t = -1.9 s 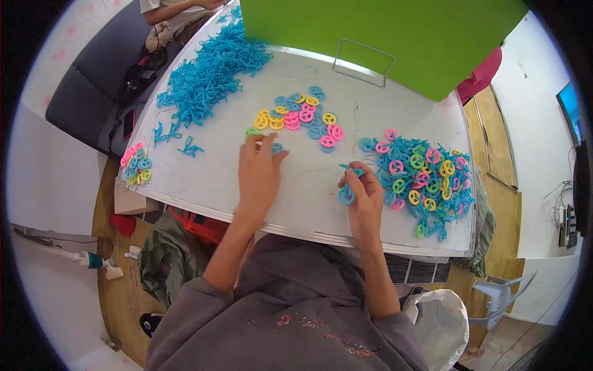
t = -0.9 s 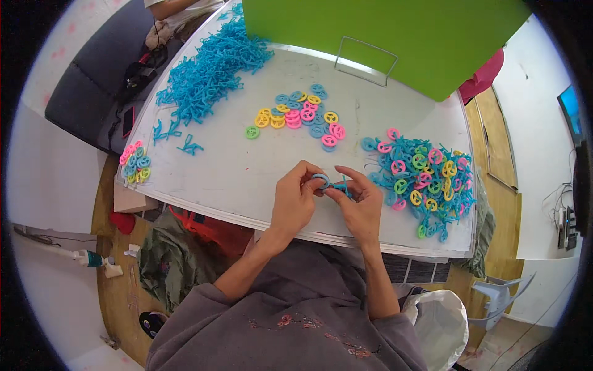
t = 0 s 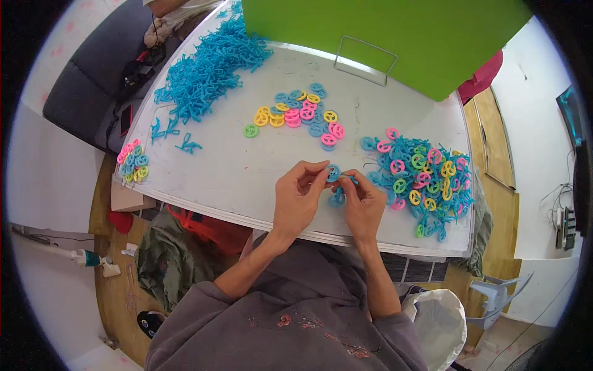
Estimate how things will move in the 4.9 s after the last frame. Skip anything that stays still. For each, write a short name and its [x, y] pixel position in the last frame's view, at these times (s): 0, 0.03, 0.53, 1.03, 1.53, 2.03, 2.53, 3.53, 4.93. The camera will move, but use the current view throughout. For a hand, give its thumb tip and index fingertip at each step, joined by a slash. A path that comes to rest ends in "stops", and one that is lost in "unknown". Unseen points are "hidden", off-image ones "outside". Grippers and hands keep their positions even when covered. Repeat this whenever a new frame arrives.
blue plastic toy bike frame with blue wheel: [342, 186] [342, 186] [342, 182] [334, 200] [468, 190] hidden hidden hidden hidden
blue plastic wheel: [333, 173] [332, 172] [328, 179] [333, 188] hidden hidden hidden hidden hidden
blue plastic toy bike frame: [188, 145] [188, 145] [188, 145] [188, 145] [192, 142] [250, 153] [348, 188] [358, 189] [360, 183]
pink plastic wheel: [328, 139] [328, 139] [328, 139] [328, 139] [328, 139] [328, 139] [328, 139] [341, 183] [340, 185]
left hand: [324, 172]/[328, 163] [325, 172]/[329, 163] [321, 175]/[326, 170] [327, 176]/[333, 172] [202, 152]/[198, 138] [238, 154]/[240, 148] [326, 173]/[327, 170] [334, 180]/[337, 172] [335, 182]/[342, 176]
right hand: [341, 177]/[339, 177] [341, 177]/[339, 177] [343, 182]/[346, 174] [346, 204]/[341, 188] [465, 179]/[469, 176] [435, 193]/[450, 187] [347, 194]/[347, 179] [350, 192]/[353, 188] [352, 184]/[354, 186]

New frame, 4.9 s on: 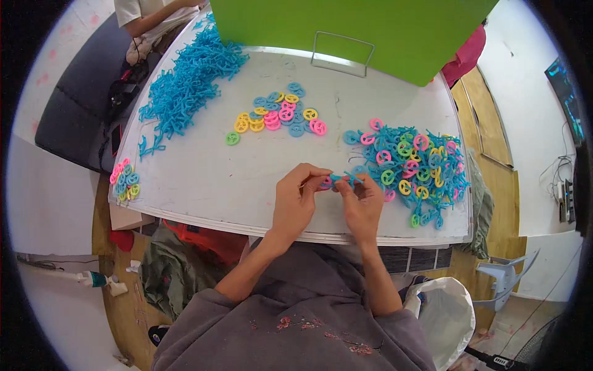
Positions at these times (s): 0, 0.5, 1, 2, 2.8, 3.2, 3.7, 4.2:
blue plastic toy bike frame: [344, 179] [362, 171] [365, 168] [354, 174] [351, 172] [343, 179] [344, 179] [472, 207]
pink plastic wheel: [325, 183] [343, 185] [361, 187] [345, 196] [344, 186] [338, 196] [340, 195] hidden
pink plastic wheel: [320, 128] [320, 128] [329, 134] [333, 173] [334, 168] [332, 170] [333, 174] [467, 199]
left hand: [321, 180]/[327, 173] [339, 196]/[347, 183] [327, 133]/[323, 129] [326, 169]/[328, 168] [330, 165]/[334, 157] [326, 168]/[331, 159] [327, 168]/[333, 159] [262, 151]/[260, 136]
right hand: [339, 181]/[341, 182] [360, 172]/[358, 162] [360, 168]/[360, 161] [343, 171]/[344, 168] [345, 174]/[347, 169] [340, 173]/[340, 171] [346, 182]/[346, 173] [472, 207]/[475, 203]

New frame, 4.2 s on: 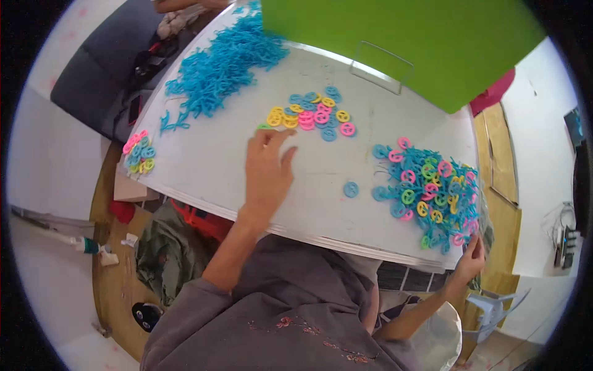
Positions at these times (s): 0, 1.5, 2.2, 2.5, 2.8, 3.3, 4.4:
blue plastic wheel: [350, 189] [350, 189] [356, 197] [350, 193] [349, 191] [358, 195] [381, 212]
blue plastic toy bike frame: hidden [375, 185] [370, 206] [366, 204] [365, 204] [373, 198] [386, 189]
left hand: [289, 150]/[290, 134] [348, 175]/[346, 167] [352, 194]/[350, 190] [347, 190]/[345, 187] [347, 190]/[345, 186] [347, 190]/[354, 187] [349, 187]/[354, 172]
right hand: [477, 235]/[479, 232] [372, 190]/[373, 176] [366, 210]/[367, 201] [361, 207]/[362, 200] [359, 208]/[362, 200] [365, 200]/[362, 196] [379, 190]/[385, 175]

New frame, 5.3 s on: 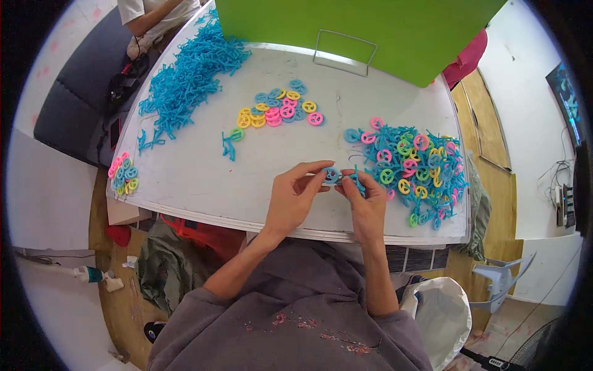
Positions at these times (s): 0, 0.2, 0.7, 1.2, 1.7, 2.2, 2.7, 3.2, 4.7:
blue plastic wheel: hidden hidden [346, 201] [340, 198] [335, 197] [336, 201] [335, 193] [328, 196] hidden
blue plastic toy bike frame: [355, 179] [354, 180] [345, 179] [341, 185] [337, 182] [336, 184] [335, 174] [329, 177] [468, 169]
blue plastic wheel: [331, 175] [331, 176] [329, 177] [332, 179] [321, 179] [324, 182] [317, 174] [317, 176] hidden
left hand: [324, 175]/[331, 162] [324, 176]/[332, 163] [322, 178]/[328, 162] [326, 180]/[329, 168] [319, 173]/[322, 164] [321, 175]/[327, 167] [316, 166]/[321, 158] [313, 172]/[321, 163] [228, 152]/[221, 136]
right hand: [345, 178]/[342, 171] [344, 178]/[340, 174] [340, 182]/[341, 172] [338, 177]/[342, 172] [333, 182]/[336, 175] [337, 177]/[338, 171] [330, 179]/[332, 171] [324, 182]/[329, 172] [468, 172]/[473, 168]

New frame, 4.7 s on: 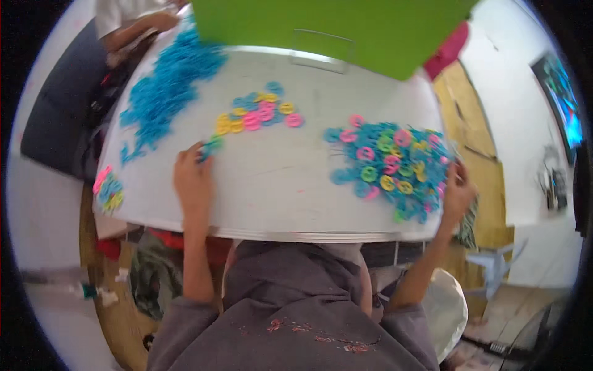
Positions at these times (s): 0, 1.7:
blue plastic toy bike frame: [205, 151] [334, 168]
pink plastic wheel: [294, 121] [279, 148]
left hand: [208, 159]/[199, 143] [297, 141]/[303, 131]
right hand: [452, 163]/[457, 158] [335, 173]/[336, 164]

